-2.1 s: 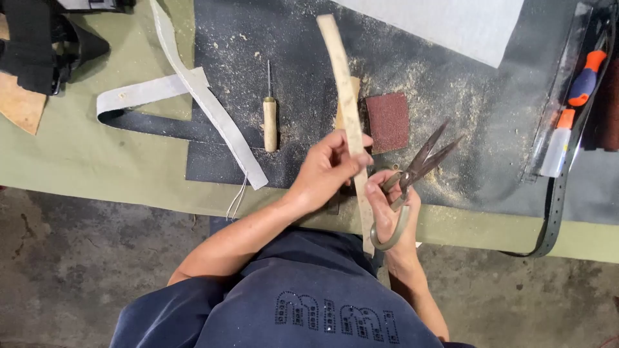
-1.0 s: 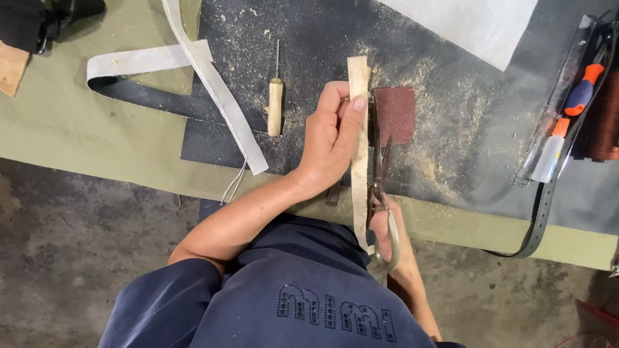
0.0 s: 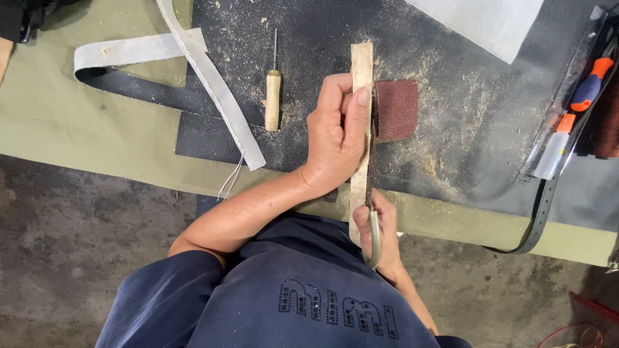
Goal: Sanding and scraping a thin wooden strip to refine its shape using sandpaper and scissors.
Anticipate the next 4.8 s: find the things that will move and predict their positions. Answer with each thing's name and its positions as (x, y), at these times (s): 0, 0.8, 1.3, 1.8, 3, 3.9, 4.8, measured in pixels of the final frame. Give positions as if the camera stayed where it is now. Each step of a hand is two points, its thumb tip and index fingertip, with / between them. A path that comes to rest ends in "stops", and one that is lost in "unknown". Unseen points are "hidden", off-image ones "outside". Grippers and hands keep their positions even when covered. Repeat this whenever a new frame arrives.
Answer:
thin pale wooden strip: (365, 155) (362, 154) (363, 156) (366, 160) (362, 159) (366, 161) (377, 170)
large metal scissors: (370, 184) (368, 182) (373, 187) (371, 188) (368, 189) (372, 191) (381, 190)
left hand: (357, 94)/(365, 89) (353, 98)/(360, 92) (353, 97)/(359, 93) (355, 104)/(363, 98) (351, 99)/(358, 95) (357, 104)/(363, 100) (371, 114)/(378, 112)
right hand: (362, 203)/(356, 215) (359, 202)/(353, 214) (378, 232)/(343, 211) (364, 207)/(353, 213) (361, 209)/(349, 212) (363, 213)/(342, 172) (380, 225)/(352, 202)

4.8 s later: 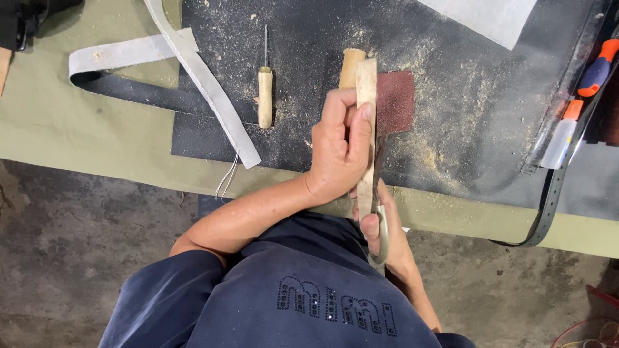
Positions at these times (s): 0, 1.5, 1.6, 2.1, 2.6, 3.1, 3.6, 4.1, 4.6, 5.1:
thin pale wooden strip: (369, 164) (368, 158) (369, 157) (366, 160) (364, 159) (366, 164) (364, 157) (361, 156) (361, 153) (368, 150)
large metal scissors: (376, 186) (373, 185) (372, 184) (372, 188) (369, 184) (370, 183) (386, 177) (388, 173) (388, 169) (383, 180)
left hand: (362, 108)/(369, 105) (360, 102)/(367, 97) (361, 101)/(367, 98) (358, 106)/(362, 102) (352, 102)/(358, 98) (357, 109)/(361, 106) (355, 101)/(360, 99) (366, 127)/(369, 107) (361, 129)/(369, 105) (365, 131)/(373, 103)
right hand: (373, 221)/(348, 198) (364, 200)/(361, 215) (360, 197)/(359, 214) (367, 214)/(346, 204) (360, 199)/(354, 217) (365, 201)/(353, 207) (356, 186)/(354, 195) (353, 185)/(362, 200) (378, 185)/(365, 191) (376, 206)/(356, 198)

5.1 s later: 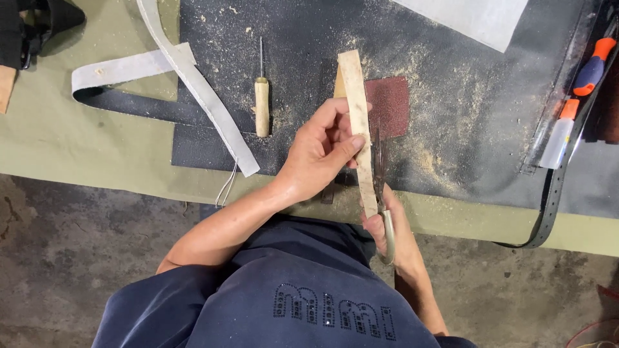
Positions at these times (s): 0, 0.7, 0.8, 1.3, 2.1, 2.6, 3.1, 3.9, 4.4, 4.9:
thin pale wooden strip: (364, 157) (369, 161) (368, 160) (366, 161) (362, 190) (355, 188) (357, 161) (348, 60) (385, 38) (393, 56)
large metal scissors: (380, 186) (379, 184) (381, 183) (378, 184) (400, 175) (394, 173) (387, 167) outside (383, 174) (381, 193)
left hand: (360, 138)/(367, 110) (365, 143)/(363, 113) (363, 142)/(361, 113) (363, 142)/(360, 111) (364, 158)/(370, 143) (366, 129)/(377, 124) (340, 91)/(347, 54) (255, 126)/(259, 106) (357, 145)/(362, 137) (379, 142)/(381, 138)
right hand: (372, 212)/(354, 204) (365, 196)/(363, 208) (362, 200)/(362, 215) (373, 210)/(355, 202) (362, 183)/(369, 186) (358, 184)/(364, 189) (362, 180)/(369, 175) (555, 21)/(542, 24) (379, 218)/(361, 197) (382, 228)/(354, 211)

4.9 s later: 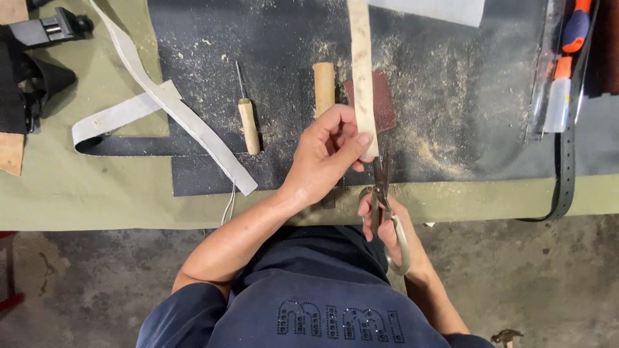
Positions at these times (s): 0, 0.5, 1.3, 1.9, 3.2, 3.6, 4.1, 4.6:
thin pale wooden strip: (361, 53) (356, 72) (347, 77) (333, 72) (334, 82) (337, 85) (339, 90) (330, 87)
large metal scissors: (381, 189) (380, 193) (377, 199) (369, 198) stops
left hand: (365, 138)/(367, 134) (364, 147)/(361, 145) (362, 155)/(357, 153) (350, 153)/(347, 151) (351, 160)/(346, 159) (355, 167)/(350, 166) (360, 173)/(353, 171) (347, 163)/(343, 164)
right hand: (386, 223)/(360, 211) (380, 225)/(362, 215) (361, 215)/(372, 222) (352, 214)/(364, 222) (353, 215)/(361, 227) (356, 205)/(359, 219) (354, 208)/(369, 229) (371, 235)/(350, 212)

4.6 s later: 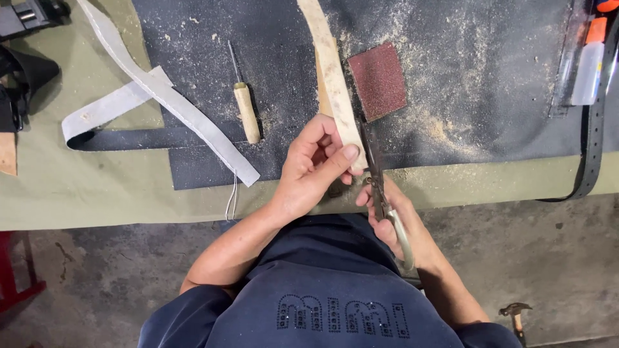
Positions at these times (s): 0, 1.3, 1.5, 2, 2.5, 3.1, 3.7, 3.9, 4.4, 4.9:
thin pale wooden strip: (331, 66) (329, 66) (325, 67) (331, 69) (335, 68) (333, 70) (344, 74) stops
left hand: (352, 150)/(349, 151) (351, 147)/(348, 152) (345, 147)/(346, 153) (350, 149)/(350, 159) (352, 150)/(350, 155) (353, 151)/(352, 157) (358, 154)/(355, 161) (360, 155)/(357, 164) (360, 153)/(356, 162) (366, 156)/(362, 165)
right hand: (381, 226)/(357, 200) (358, 204)/(357, 216) (380, 224)/(362, 209) (371, 223)/(358, 204) (358, 207)/(364, 210) (381, 223)/(361, 197) (366, 210)/(369, 206) (357, 203)/(371, 207) stops

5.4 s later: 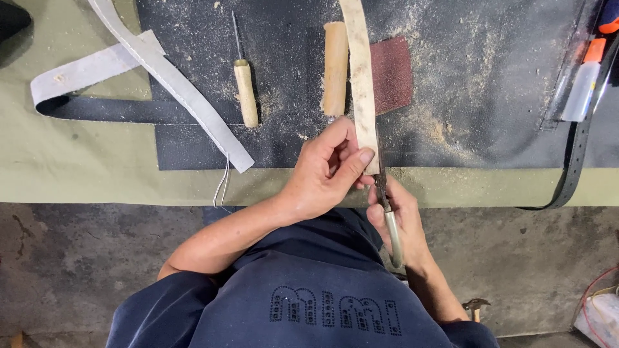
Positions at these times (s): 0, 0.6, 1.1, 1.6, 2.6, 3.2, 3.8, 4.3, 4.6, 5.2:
thin pale wooden strip: (361, 64) (359, 62) (360, 67) (356, 55) (329, 60) (334, 61) (340, 32) (354, 63) (364, 85) (380, 122)
large metal scissors: (382, 188) (380, 186) (380, 189) (385, 178) (386, 160) (385, 150) (478, 167) (505, 181) (510, 173) (464, 141)
left hand: (367, 152)/(362, 160) (365, 150)/(360, 157) (367, 155)/(361, 162) (362, 148)/(360, 152) (327, 103)/(332, 83) (333, 111)/(327, 67) (375, 104)/(377, 110) unknown
right hand: (369, 201)/(365, 196) (376, 218)/(358, 180) (359, 203)/(365, 200) (390, 201)/(363, 183) (344, 179)/(356, 170) (351, 178)/(362, 172) (429, 179)/(431, 167) (513, 214)/(447, 179) (514, 210)/(445, 175) (441, 156)/(420, 154)

